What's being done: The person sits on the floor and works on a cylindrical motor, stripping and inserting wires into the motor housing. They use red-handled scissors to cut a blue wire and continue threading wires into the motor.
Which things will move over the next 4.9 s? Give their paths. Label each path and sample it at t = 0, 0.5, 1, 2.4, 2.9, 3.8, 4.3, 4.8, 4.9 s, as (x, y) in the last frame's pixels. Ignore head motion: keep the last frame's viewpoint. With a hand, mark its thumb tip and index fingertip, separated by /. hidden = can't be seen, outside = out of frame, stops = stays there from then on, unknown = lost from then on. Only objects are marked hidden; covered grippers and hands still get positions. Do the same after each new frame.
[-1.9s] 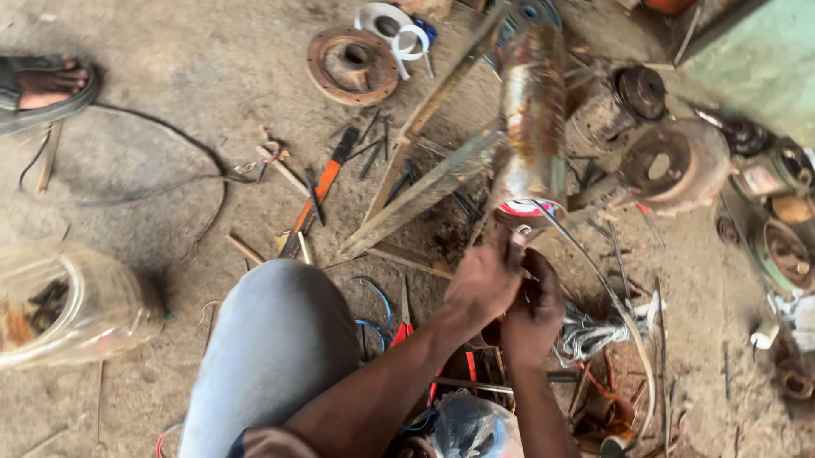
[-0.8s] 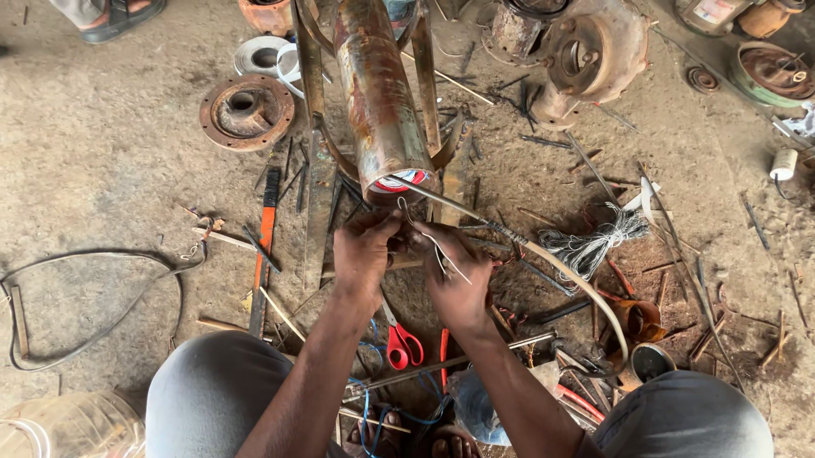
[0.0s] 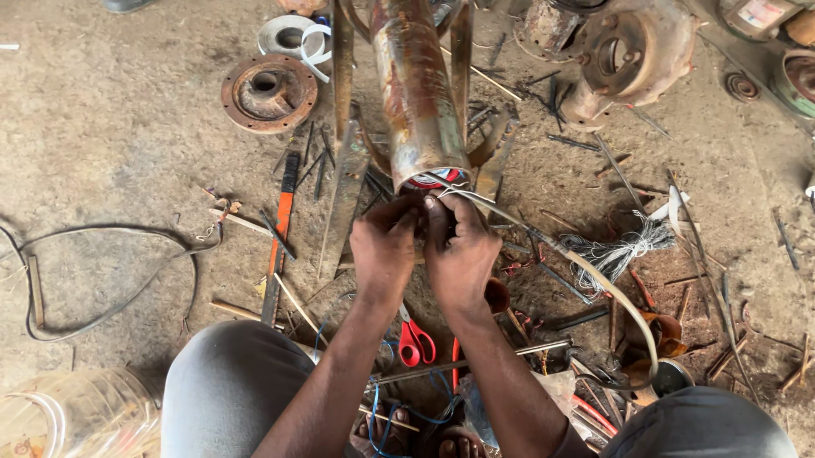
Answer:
red-handled scissors: (410, 331) (410, 331) (410, 331) (436, 337) (494, 297) (491, 275) (472, 276) (491, 273) (490, 277)
short white string: (461, 193) (462, 193) (454, 226) hidden hidden hidden hidden hidden hidden
left hand: (413, 211)/(420, 194) (406, 233)/(430, 193) (401, 235)/(413, 203) (406, 250)/(402, 250) (468, 214)/(468, 229) (467, 198)/(466, 202) (462, 194)/(466, 198) (463, 201)/(475, 211) (465, 203)/(477, 220)
right hand: (435, 201)/(440, 198) (435, 198)/(439, 204) (416, 220)/(418, 214) (422, 322)/(428, 316) (492, 311)/(495, 267) (492, 286)/(483, 245) (475, 284)/(451, 248) (485, 280)/(475, 231) (488, 282)/(475, 237)

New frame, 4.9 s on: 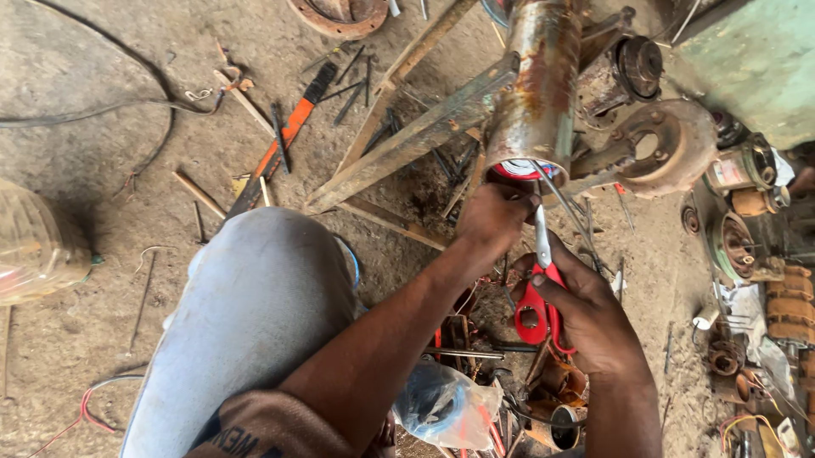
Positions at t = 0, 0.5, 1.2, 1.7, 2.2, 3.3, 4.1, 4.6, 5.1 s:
red-handled scissors: (542, 277) (538, 276) (534, 275) (548, 269) (541, 266) (479, 273) (493, 270) (471, 267) (427, 320)
left hand: (535, 201)/(533, 221) (524, 201)/(527, 218) (527, 200)/(525, 207) (519, 204)/(522, 203) (507, 195)/(516, 201) (496, 195)/(496, 205) (503, 195)/(496, 206) (502, 198)/(493, 199) (493, 218)/(472, 231)
right hand: (536, 281)/(535, 236) (539, 281)/(534, 239) (523, 277)/(525, 236) (548, 265)/(532, 244) (548, 258)/(525, 233) (489, 264)/(484, 230) (498, 260)/(492, 232) (474, 258)/(480, 227) (434, 316)/(432, 302)

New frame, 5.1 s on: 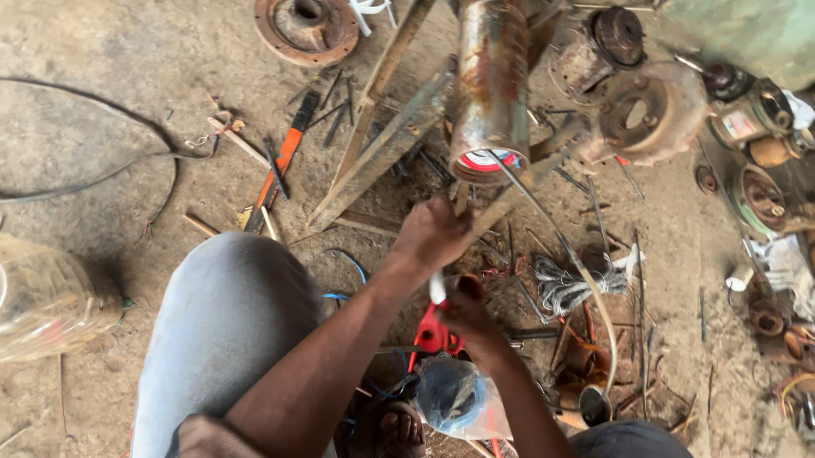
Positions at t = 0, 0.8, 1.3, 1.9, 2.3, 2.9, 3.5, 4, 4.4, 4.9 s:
red-handled scissors: (434, 318) (415, 349) stops
short white string: hidden (515, 221) (533, 241) (504, 202) (480, 221) (469, 217) (478, 204) stops
thin blue plastic strip: (352, 282) (352, 282) (352, 282) (352, 282) (352, 282) (352, 282) (352, 282) (353, 343) (495, 271) (491, 305)
left hand: (473, 211)/(457, 226) (498, 192)/(504, 196) (483, 217)/(486, 201) (468, 192)/(470, 181) (465, 183)/(458, 202) (458, 184)/(456, 190) (459, 203)/(425, 191) (416, 212)/(405, 206) (469, 257)/(443, 272) (475, 286)/(503, 269)
right hand: (437, 313)/(435, 299) (594, 307)/(558, 258) (510, 233)/(508, 220) (482, 192)/(487, 176) (475, 197)/(486, 177) (468, 210)/(483, 189) (450, 250)/(458, 252) (357, 287)/(359, 274) (516, 294)/(506, 311) (501, 318)/(489, 327)

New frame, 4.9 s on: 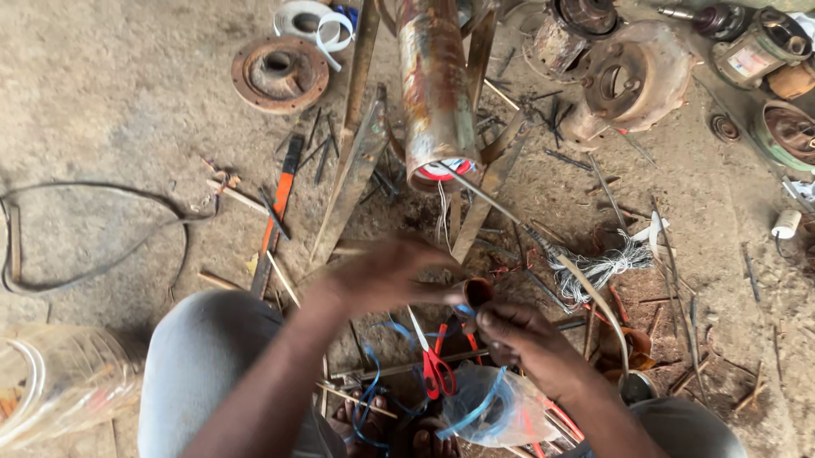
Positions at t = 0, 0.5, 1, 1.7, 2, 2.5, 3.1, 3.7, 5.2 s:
thin blue plastic strip: (466, 310) (504, 315) (509, 304) (507, 300) (512, 300) (510, 301) (499, 304) (486, 266) (480, 300)
left hand: (449, 293)/(474, 272) (484, 310)/(487, 300) (499, 315)/(497, 302) (497, 295)/(501, 279) (504, 301)/(509, 279) (502, 301)/(506, 283) (491, 286)/(489, 279) (458, 237)/(458, 233) (482, 288)/(480, 281)
right hand: (488, 320)/(480, 331) (507, 311)/(496, 305) (515, 308)/(509, 295) (502, 301)/(506, 292) (502, 303)/(505, 293) (504, 303)/(505, 293) (494, 303)/(493, 280) (494, 298)/(495, 286) (480, 300)/(474, 291)

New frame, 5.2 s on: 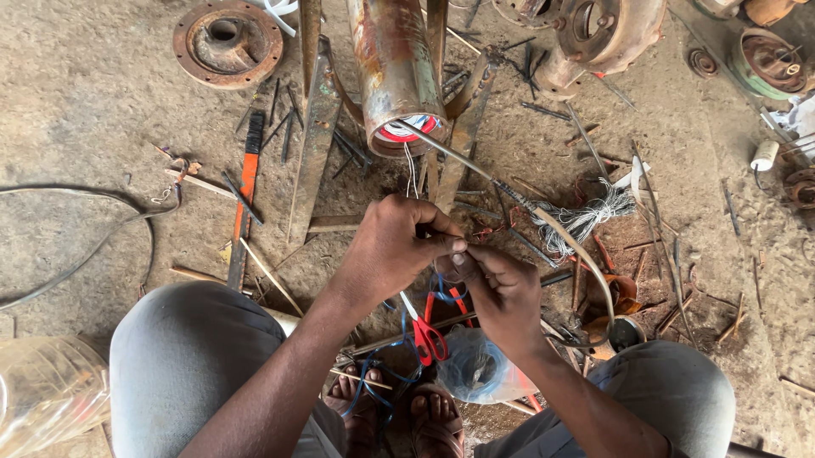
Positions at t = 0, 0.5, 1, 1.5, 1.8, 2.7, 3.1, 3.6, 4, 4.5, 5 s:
thin blue plastic strip: (452, 257) (450, 238) (448, 211) (436, 172) (409, 164) (399, 213) (432, 234) (456, 223) (449, 257) (406, 235) (408, 246)
long grey power cable: (525, 204) (525, 204) (525, 204) (525, 204) (525, 204) (488, 231) (374, 281) (374, 281) (374, 281) (394, 277) (390, 280)
left hand: (457, 246)/(455, 239) (443, 225)/(439, 216) (423, 192)/(424, 187) (400, 173)/(394, 177) (383, 158)/(390, 162) (382, 179)/(382, 195) (424, 203)/(428, 211) (442, 198)/(446, 205) (438, 193)/(445, 197) (400, 191)/(362, 190) (414, 222)/(414, 220)
right hand: (458, 260)/(450, 251) (465, 258)/(461, 254) (469, 239)/(468, 241) (423, 157)/(427, 153) (430, 194)/(431, 190) (523, 245)/(518, 273) (427, 275)/(427, 266) (464, 246)/(459, 237) (457, 302)/(449, 306) (401, 259)/(410, 250) (385, 285)/(400, 258)

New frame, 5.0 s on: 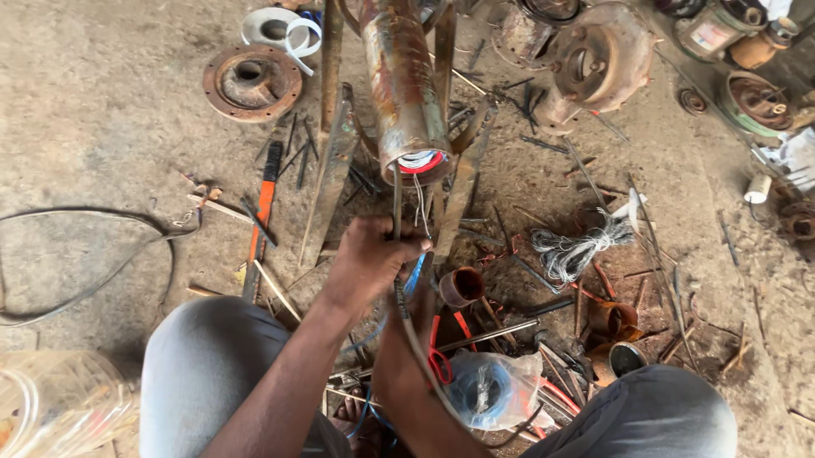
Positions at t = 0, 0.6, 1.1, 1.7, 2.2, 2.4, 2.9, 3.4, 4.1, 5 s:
thin blue plastic strip: (416, 270) (425, 267) (438, 259) (449, 197) (429, 279) (427, 193) (427, 222) (416, 212) (430, 219) (425, 217)
left hand: (423, 248)/(423, 246) (426, 245)/(427, 241) (430, 238)/(425, 237) (429, 224)/(427, 231) (388, 196)/(405, 216) (394, 194)/(399, 196) (408, 196)/(414, 207) stops
right hand: (395, 306)/(409, 281) (437, 264)/(435, 238) (448, 282)/(453, 283) (435, 186)/(441, 186) (423, 175)/(429, 166) (431, 199)/(433, 192) (445, 240)/(459, 210) (426, 223)/(425, 203) (435, 214)/(429, 203) (442, 238)/(441, 229)

